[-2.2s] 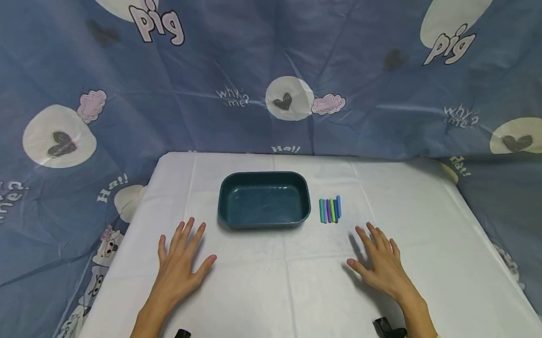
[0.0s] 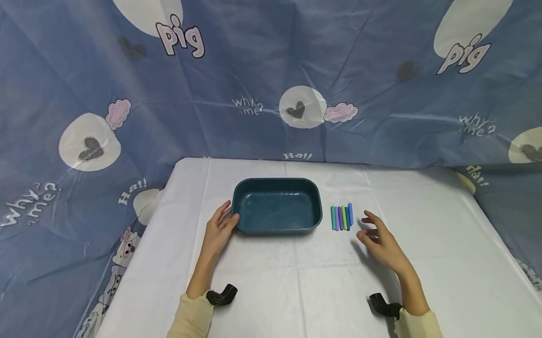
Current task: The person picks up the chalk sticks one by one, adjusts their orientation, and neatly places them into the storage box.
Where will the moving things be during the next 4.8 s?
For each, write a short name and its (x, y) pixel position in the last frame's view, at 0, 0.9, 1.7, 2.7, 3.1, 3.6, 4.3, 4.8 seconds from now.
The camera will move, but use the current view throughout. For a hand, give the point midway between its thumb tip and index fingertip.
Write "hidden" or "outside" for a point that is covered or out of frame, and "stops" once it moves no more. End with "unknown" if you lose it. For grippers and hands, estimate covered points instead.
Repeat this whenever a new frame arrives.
light blue chalk stick: (351, 214) (351, 213) (349, 212) (347, 202) (342, 201) (333, 196) (320, 195) (310, 195)
right hand: (355, 223) (347, 207) (344, 208) (342, 199) (336, 196) (327, 193) (314, 189) (303, 190)

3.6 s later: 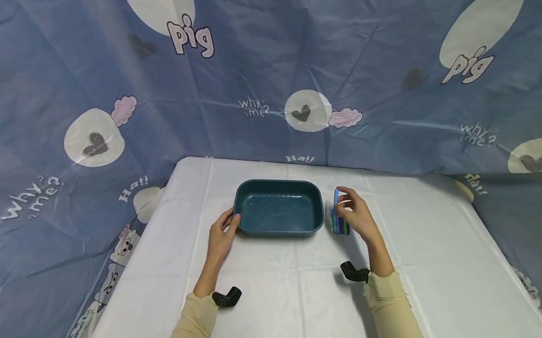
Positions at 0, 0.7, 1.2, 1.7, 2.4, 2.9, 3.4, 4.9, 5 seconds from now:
light blue chalk stick: (336, 200) (323, 198) (313, 198) (304, 201) (294, 200) (287, 200) (277, 200) (260, 207) (260, 208)
right hand: (330, 197) (317, 192) (306, 192) (298, 196) (288, 196) (281, 195) (272, 196) (254, 203) (254, 203)

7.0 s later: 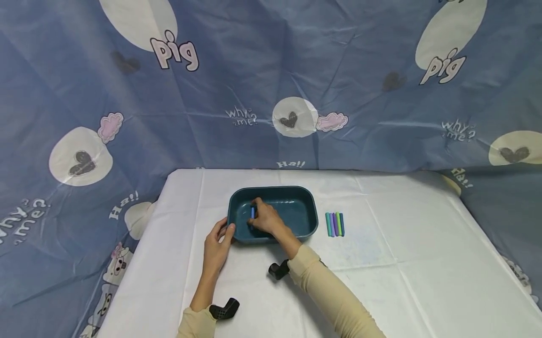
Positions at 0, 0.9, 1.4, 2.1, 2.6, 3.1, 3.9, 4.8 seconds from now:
right hand: (244, 211) (250, 204) (257, 202) (270, 199) (276, 197) (285, 194) (299, 194) (319, 195)

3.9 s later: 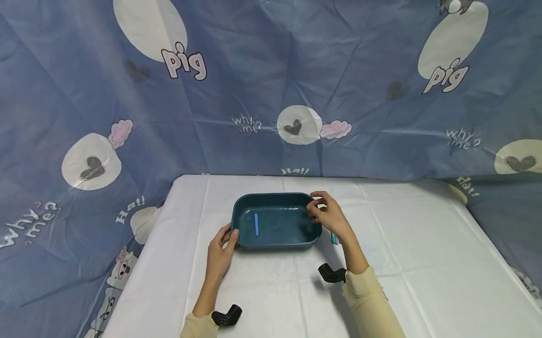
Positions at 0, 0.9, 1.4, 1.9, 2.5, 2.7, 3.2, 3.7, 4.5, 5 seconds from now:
dark blue chalk stick: (346, 232) (346, 232) (346, 232) (346, 232) (346, 232) (346, 232) (347, 232) (348, 229) (344, 219) (338, 215)
right hand: (303, 200) (323, 201) (333, 205) (343, 209) (342, 220) (341, 222) (340, 224) (342, 221) (339, 212) (332, 209)

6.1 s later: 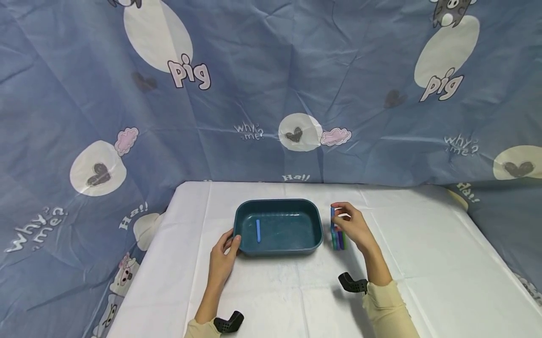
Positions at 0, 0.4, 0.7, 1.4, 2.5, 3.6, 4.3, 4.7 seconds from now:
dark blue chalk stick: (332, 219) (322, 219) (319, 219) (305, 220) (291, 221) (272, 227) (266, 229) (263, 228)
right hand: (326, 212) (316, 212) (311, 212) (298, 212) (283, 213) (265, 219) (258, 222) (256, 221)

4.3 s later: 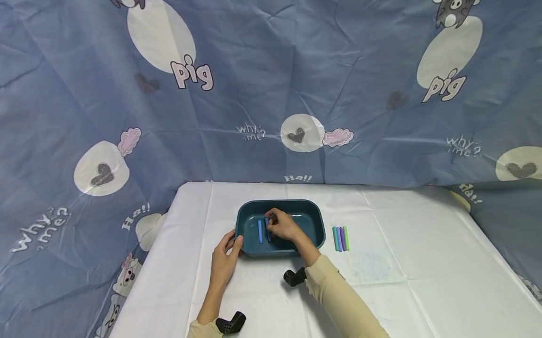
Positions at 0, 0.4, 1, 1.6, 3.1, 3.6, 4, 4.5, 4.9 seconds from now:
right hand: (261, 222) (258, 222) (257, 221) (258, 222) (278, 214) (287, 212) (296, 209) (303, 209) (314, 210)

